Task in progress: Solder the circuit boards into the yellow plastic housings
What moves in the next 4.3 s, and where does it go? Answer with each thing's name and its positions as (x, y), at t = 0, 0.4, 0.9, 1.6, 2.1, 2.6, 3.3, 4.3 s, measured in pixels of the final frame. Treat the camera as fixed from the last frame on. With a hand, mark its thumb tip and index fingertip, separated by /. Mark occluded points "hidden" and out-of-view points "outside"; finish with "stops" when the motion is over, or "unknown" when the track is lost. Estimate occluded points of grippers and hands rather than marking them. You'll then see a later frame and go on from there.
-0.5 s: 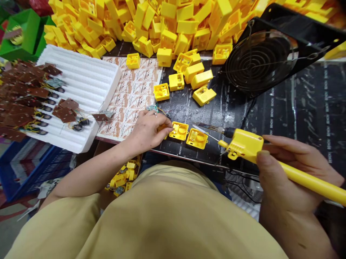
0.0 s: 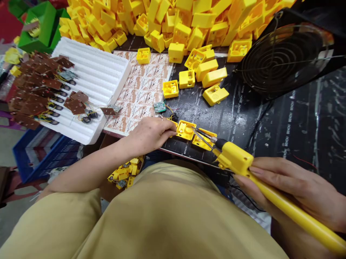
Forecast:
yellow soldering gun: (237, 160) (221, 160) (222, 160) (211, 158) (231, 157) (234, 155) (239, 152) (232, 148)
left hand: (173, 131)/(172, 133) (177, 129)/(174, 132) (175, 129)/(172, 132) (174, 128)/(173, 130) (174, 127)/(174, 130) (166, 140)/(165, 121) (178, 124)/(177, 126) (178, 123)/(174, 126)
right hand: (234, 174)/(242, 172) (222, 177)/(232, 178) (224, 177)/(235, 179) (215, 177)/(224, 179) (230, 175)/(237, 174) unknown

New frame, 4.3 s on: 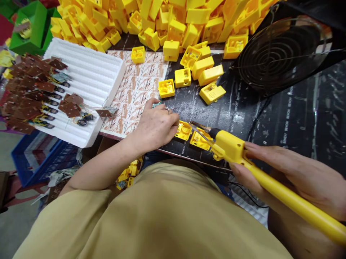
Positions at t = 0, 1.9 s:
left hand: (176, 123)/(172, 127) (163, 102)/(165, 103)

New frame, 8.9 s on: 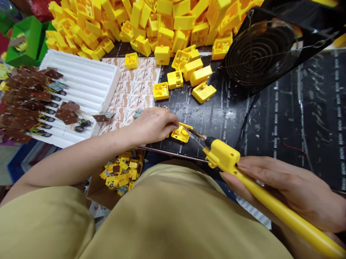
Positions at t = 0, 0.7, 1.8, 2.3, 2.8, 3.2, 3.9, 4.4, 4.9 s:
yellow soldering gun: (224, 157) (208, 154) (252, 149) (236, 131) (223, 115) (213, 105) (232, 120) (217, 113) (198, 118)
yellow plastic housing: (161, 91) (161, 91) (161, 91) (161, 91) (151, 94) (142, 98) stops
yellow plastic housing: (181, 60) (181, 60) (181, 60) (181, 60) (183, 72) (188, 85) stops
yellow plastic housing: (192, 69) (192, 69) (192, 69) (192, 69) hidden hidden (159, 122) (161, 125) (167, 132)
yellow plastic housing: (201, 76) (201, 76) (201, 76) (201, 76) (195, 96) (178, 124) (184, 133) stops
yellow plastic housing: (204, 92) (204, 92) (204, 92) (204, 92) (205, 108) (198, 116) (205, 140) (201, 134) (193, 140)
left hand: (174, 125)/(174, 127) (176, 123)/(175, 124) (175, 138)/(181, 120) unknown
right hand: (228, 175)/(229, 170) (214, 171)/(218, 171) (245, 170)/(270, 146) unknown

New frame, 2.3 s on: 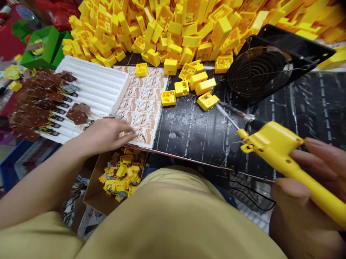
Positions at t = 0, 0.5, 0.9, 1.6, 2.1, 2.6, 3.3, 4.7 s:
yellow soldering gun: (240, 136) (227, 122) (218, 112) (236, 126) (222, 120) (204, 124) (225, 130) hidden
yellow plastic housing: (169, 98) (158, 100) (150, 103) stops
yellow plastic housing: (187, 71) (190, 82) (194, 94) stops
yellow plastic housing: (198, 80) hidden hidden (167, 126) (168, 129) (173, 136) (171, 135) hidden
yellow plastic housing: (205, 86) (200, 104) (184, 129) (174, 135) stops
yellow plastic housing: (208, 101) (209, 115) (204, 122) (211, 144) (206, 138) (198, 143) (201, 142) (189, 139)

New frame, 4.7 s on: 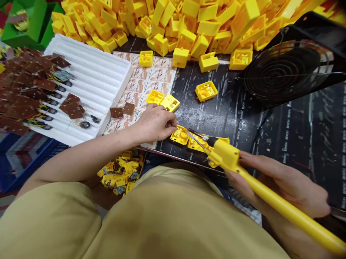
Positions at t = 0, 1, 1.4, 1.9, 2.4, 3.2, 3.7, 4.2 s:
yellow soldering gun: hidden (226, 154) (241, 152) (241, 157) (240, 141) (246, 124) (243, 143) (241, 163)
left hand: (171, 127)/(172, 129) (173, 127)/(172, 129) (160, 118)/(164, 119) (170, 125)/(171, 127) (173, 123)/(173, 126) (174, 131)/(176, 131) (176, 129)/(176, 131) (174, 132)/(174, 134)

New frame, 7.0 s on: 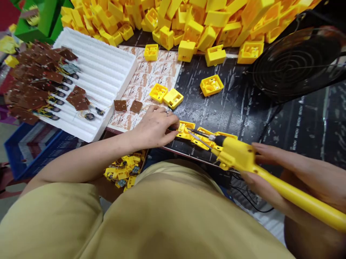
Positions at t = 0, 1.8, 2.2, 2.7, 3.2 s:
yellow soldering gun: (237, 155) (233, 120) (246, 120) (270, 129) (255, 128)
yellow plastic housing: (203, 138) (203, 138) (178, 125) stops
yellow plastic housing: (226, 137) (202, 137) (197, 130) stops
small wired circuit board: (136, 106) (151, 104) (161, 121) (165, 122) (162, 118)
left hand: (176, 131)/(175, 131) (159, 93)/(161, 92) (168, 125)/(166, 121) (164, 125)/(168, 119) (166, 115)/(171, 114)
right hand: (240, 169)/(244, 148) (204, 145)/(210, 132) (204, 146)/(217, 128) (224, 148)/(237, 136) (218, 147)/(222, 141)

